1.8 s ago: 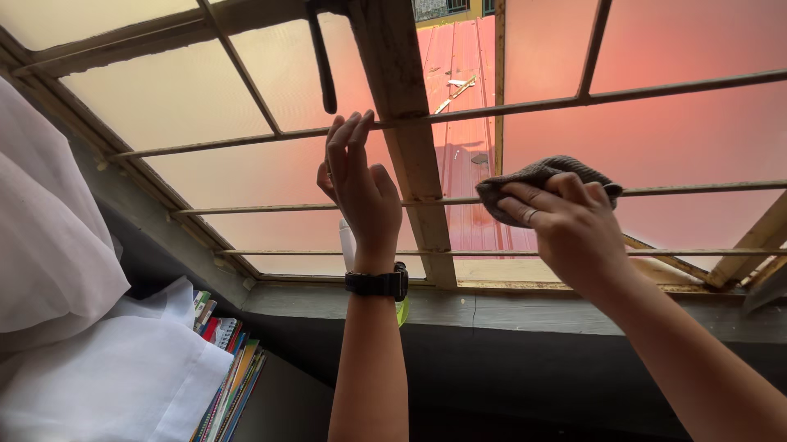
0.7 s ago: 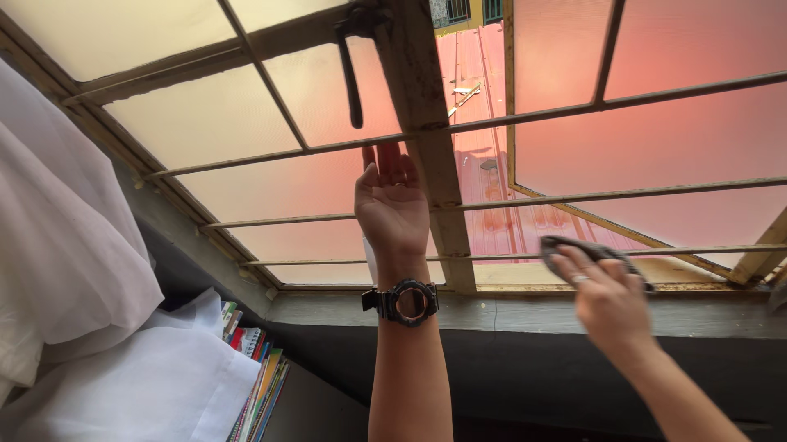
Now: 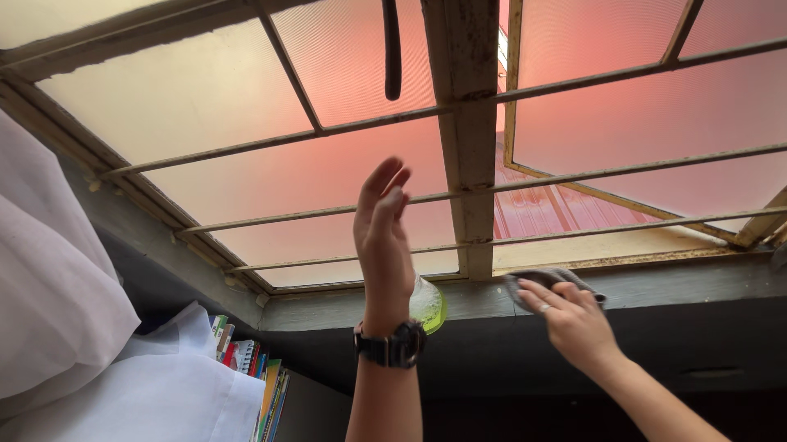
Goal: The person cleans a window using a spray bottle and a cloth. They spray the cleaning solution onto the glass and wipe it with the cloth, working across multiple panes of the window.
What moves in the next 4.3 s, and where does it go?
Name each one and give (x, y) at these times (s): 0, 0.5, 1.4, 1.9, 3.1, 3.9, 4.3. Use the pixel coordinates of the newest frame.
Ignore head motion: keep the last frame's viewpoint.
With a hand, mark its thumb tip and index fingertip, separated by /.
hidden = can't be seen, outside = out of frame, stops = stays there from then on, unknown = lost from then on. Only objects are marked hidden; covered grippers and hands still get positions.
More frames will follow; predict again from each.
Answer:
gray cleaning cloth: (548, 285) (475, 293) (421, 298) (703, 261) outside (783, 290) (715, 252)
green spray bottle with white trigger: (421, 300) (372, 292) (320, 317) (477, 302) (540, 271) stops
left hand: (398, 196)/(393, 166) (410, 291)/(369, 257) (328, 314)/(308, 293) (465, 302)/(439, 281) (689, 310)/(692, 290) (697, 288)/(682, 243) (651, 267)/(643, 241)
right hand: (554, 314)/(525, 292) (459, 322)/(442, 312) (418, 326)/(393, 316) (693, 279)/(665, 261) outside (756, 311)/(733, 288) (714, 270)/(726, 236)

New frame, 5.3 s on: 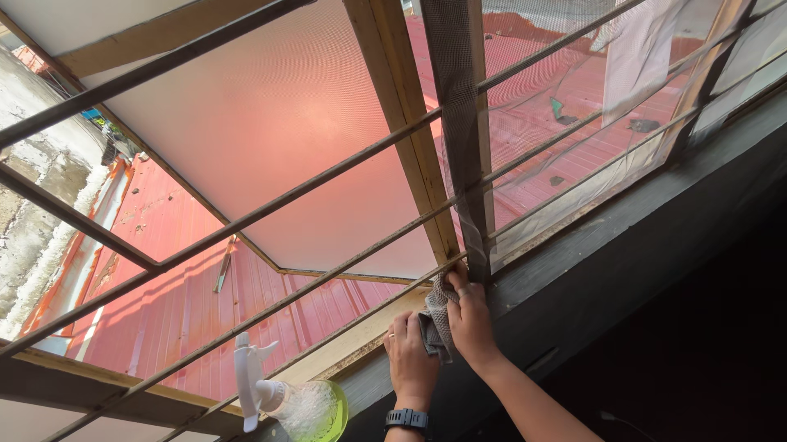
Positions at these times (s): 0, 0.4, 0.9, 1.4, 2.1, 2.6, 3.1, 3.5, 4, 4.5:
gray cleaning cloth: (439, 317) (457, 347) (462, 319) (473, 319) (437, 226) (413, 167) (261, 90) (317, 191) (344, 230) (346, 207)
green spray bottle with white trigger: (295, 403) (295, 403) (295, 403) (295, 403) (295, 403) (295, 403) (295, 403) (302, 405) outside (336, 382)
left hand: (432, 349)/(418, 311) (419, 324)/(417, 309) (423, 327)/(420, 312) (424, 328)/(420, 314) (423, 327)/(422, 318) (425, 318)/(425, 308) (292, 435)/outside (319, 385)/(263, 384) (350, 395)/(311, 362) (337, 286)/(315, 254)
right hand: (450, 298)/(448, 272) (464, 308)/(455, 289) (477, 292)/(469, 266) (466, 283)/(448, 260) (437, 167)/(429, 135) (420, 215)/(392, 183) (251, 140)/(231, 120) (332, 230)/(333, 236) (326, 208)/(302, 200) (325, 168)/(301, 160)

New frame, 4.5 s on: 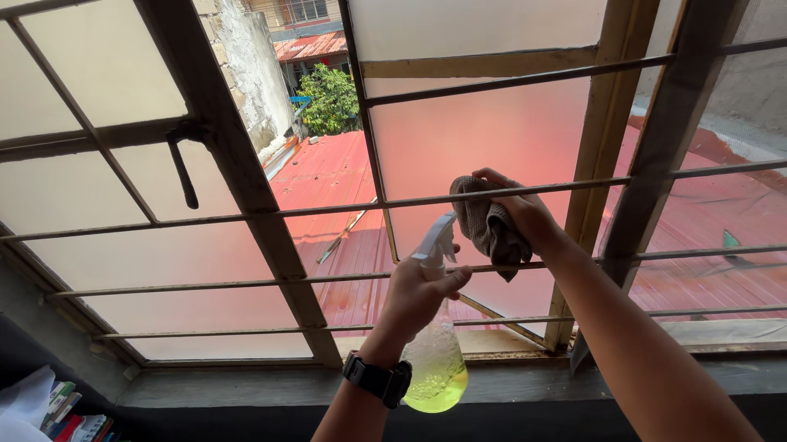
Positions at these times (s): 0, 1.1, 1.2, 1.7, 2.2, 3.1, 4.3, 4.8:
gray cleaning cloth: (491, 223) (485, 243) (478, 235) (420, 118) (393, 89) (467, 214) (143, 211) (129, 233)
green spray bottle with white trigger: (433, 339) (420, 327) (414, 331) (371, 376) (370, 359) (364, 349) (59, 353) (91, 383)
left hand: (470, 269)/(458, 244) (454, 270)/(432, 243) (445, 284)/(422, 248) (391, 369)/(376, 332) (383, 348)/(368, 316) (381, 344)/(356, 303) (42, 297)/(18, 268) (77, 334)/(62, 303)
right hand: (491, 189)/(473, 177) (477, 221)/(457, 210) (471, 215)/(454, 198) (414, 171)/(402, 150) (393, 134)/(385, 116) (484, 240)/(459, 232) (165, 262)/(121, 239) (127, 262)/(99, 234)

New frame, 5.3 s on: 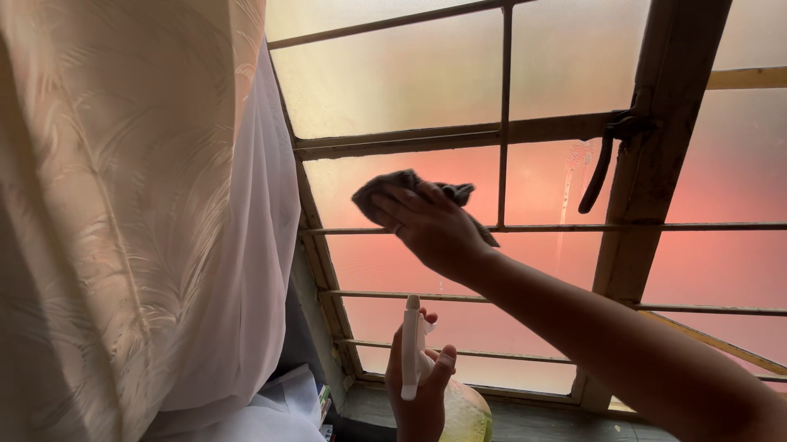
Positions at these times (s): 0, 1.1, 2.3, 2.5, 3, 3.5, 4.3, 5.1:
gray cleaning cloth: (408, 196) (503, 272) (547, 204) (557, 230) (559, 224) (672, 168) (580, 212) (595, 284)
green spray bottle with white trigger: (443, 388) (431, 390) (513, 380) (498, 389) (493, 400) (510, 397) (570, 401) (497, 408)
left hand: (449, 346)/(419, 309) (431, 354)/(401, 323) (518, 341)/(488, 306) (503, 348)/(475, 313) (494, 365)/(464, 328) (513, 364)/(484, 321) (575, 358)/(542, 317) (498, 365)/(474, 334)
right hand: (403, 226)/(375, 204) (501, 301)/(482, 294) (518, 244)/(511, 203) (542, 273)/(524, 238) (545, 263)/(537, 226) (635, 220)/(630, 170) (562, 255)/(545, 222) (599, 308)/(584, 275)

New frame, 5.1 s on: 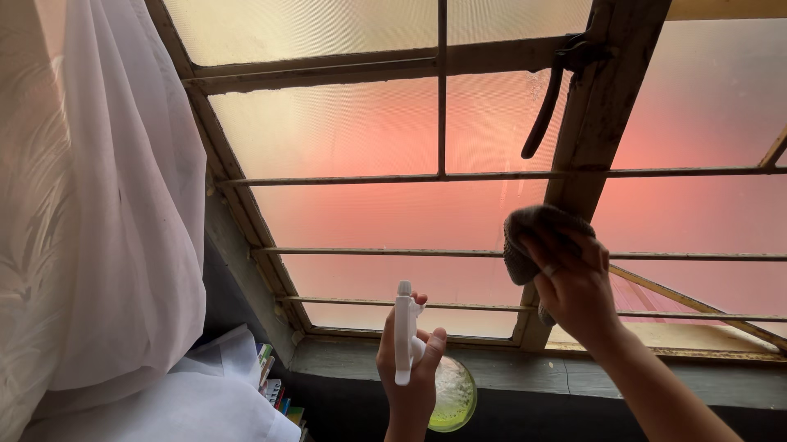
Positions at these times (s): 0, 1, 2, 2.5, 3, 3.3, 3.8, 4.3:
gray cleaning cloth: (541, 238) (409, 196) (599, 261) (399, 271) (511, 294) (387, 284) (510, 328) (361, 322)
green spray bottle with white trigger: (438, 373) (398, 368) (403, 370) (407, 368) (406, 373) (401, 374) (404, 377) (394, 377)
left hand: (439, 329)/(415, 297) (408, 345)/(378, 313) (409, 352)/(377, 318) (416, 352)/(384, 320) (411, 359)/(382, 327) (409, 358)/(378, 330) (404, 365)/(382, 334) (397, 364)/(368, 335)
right hand: (544, 263)/(530, 229) (421, 227)/(389, 205) (591, 292)/(579, 280) (391, 311)/(368, 284) (502, 314)/(478, 300) (376, 320)/(356, 298) (498, 348)/(475, 328) (373, 346)/(354, 343)

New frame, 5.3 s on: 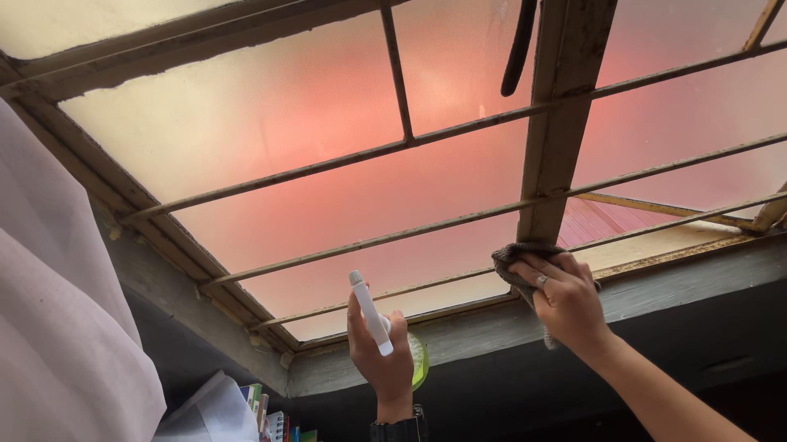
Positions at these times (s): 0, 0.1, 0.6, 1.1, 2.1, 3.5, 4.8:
gray cleaning cloth: (531, 265) (498, 267) (462, 210) (264, 240) (363, 284) (480, 295) outside
green spray bottle with white trigger: (398, 344) (398, 344) (400, 343) (400, 345) outside (440, 383) (643, 307)
left hand: (394, 316)/(357, 287) (396, 317)/(358, 287) (395, 314)/(357, 287) (393, 314)/(353, 290) (338, 424)/(299, 410) (434, 363)/(388, 337) (643, 290)/(618, 252)
right hand: (535, 280)/(510, 262) (501, 296)/(477, 271) (468, 231)/(441, 211) (267, 252)/(235, 254) (367, 304)/(330, 301) (483, 314)/(468, 291) outside

